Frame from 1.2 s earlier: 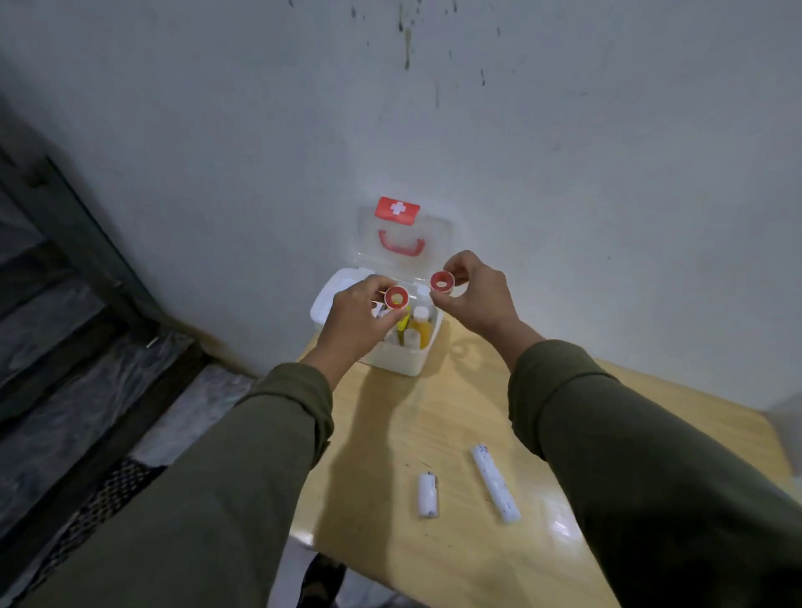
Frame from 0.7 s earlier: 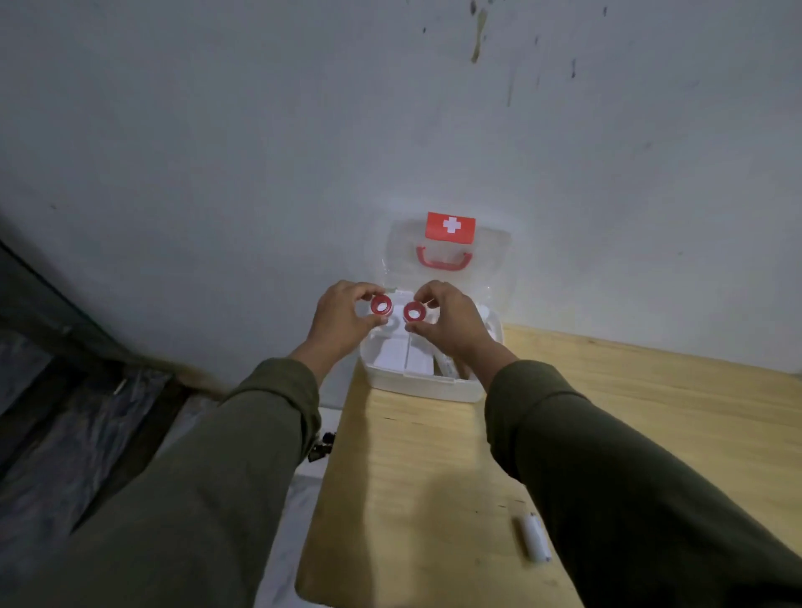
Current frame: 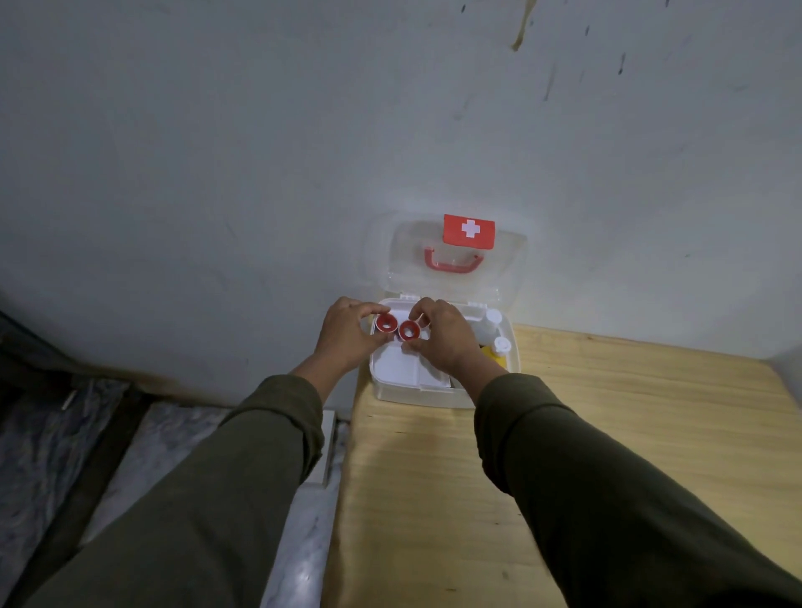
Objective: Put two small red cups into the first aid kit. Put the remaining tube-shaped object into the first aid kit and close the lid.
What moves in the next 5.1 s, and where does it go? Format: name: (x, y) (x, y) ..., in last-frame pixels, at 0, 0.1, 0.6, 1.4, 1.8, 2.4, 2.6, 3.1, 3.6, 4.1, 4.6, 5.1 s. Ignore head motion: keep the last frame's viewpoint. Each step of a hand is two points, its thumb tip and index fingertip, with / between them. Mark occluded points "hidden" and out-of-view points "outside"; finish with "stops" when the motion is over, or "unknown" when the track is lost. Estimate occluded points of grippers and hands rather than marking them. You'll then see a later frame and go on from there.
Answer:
short white wrapped roll: (558, 543) (558, 543) (558, 543) (558, 543) (555, 533) (513, 437) (447, 384) (400, 358) (390, 357) (395, 366) stops
long white wrapped tube: (613, 507) (613, 507) (613, 507) (613, 507) (603, 501) (589, 415) (536, 369) (439, 342) (431, 349) stops
clear first aid kit lid with red handle and latch: (455, 261) (455, 261) (455, 261) (455, 261) (455, 261) (455, 261) (455, 261) (455, 261) (455, 261) (455, 261) (450, 254) (453, 295)
left hand: (391, 333)/(385, 308) (392, 333)/(385, 306) (390, 315)/(380, 288) (570, 510)/(536, 468) (583, 554)/(558, 518) (522, 448)/(510, 416) (456, 394)/(444, 362) (408, 361)/(398, 336) (402, 356)/(388, 332) (410, 258)/(395, 215) (425, 248)/(410, 205) (427, 314)/(413, 270)
right hand: (403, 346)/(412, 320) (404, 345)/(412, 317) (425, 323)/(428, 301) (594, 504)/(584, 457) (599, 516)/(580, 458) (574, 424)/(579, 371) (521, 375)/(532, 325) (421, 343)/(440, 300) (412, 346)/(434, 306) (475, 249)/(509, 218) (453, 250)/(485, 224) (460, 325)/(494, 285)

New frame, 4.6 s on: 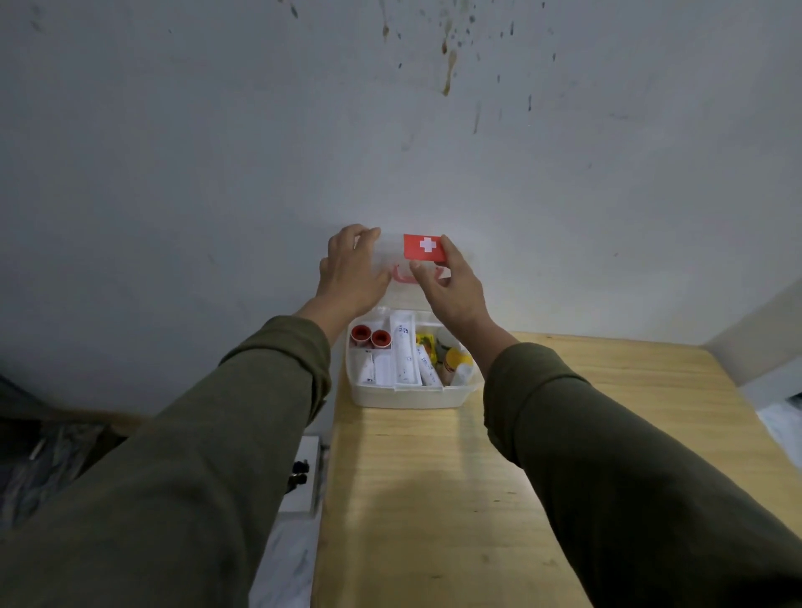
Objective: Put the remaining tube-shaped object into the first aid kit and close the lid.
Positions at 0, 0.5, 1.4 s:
clear first aid kit lid with red handle and latch: (414, 267) (419, 301) (411, 342)
left hand: (389, 261)/(373, 224) (394, 317)/(379, 279) (404, 388)/(383, 329)
right hand: (412, 259)/(439, 237) (422, 322)/(450, 287) (423, 397)/(433, 340)

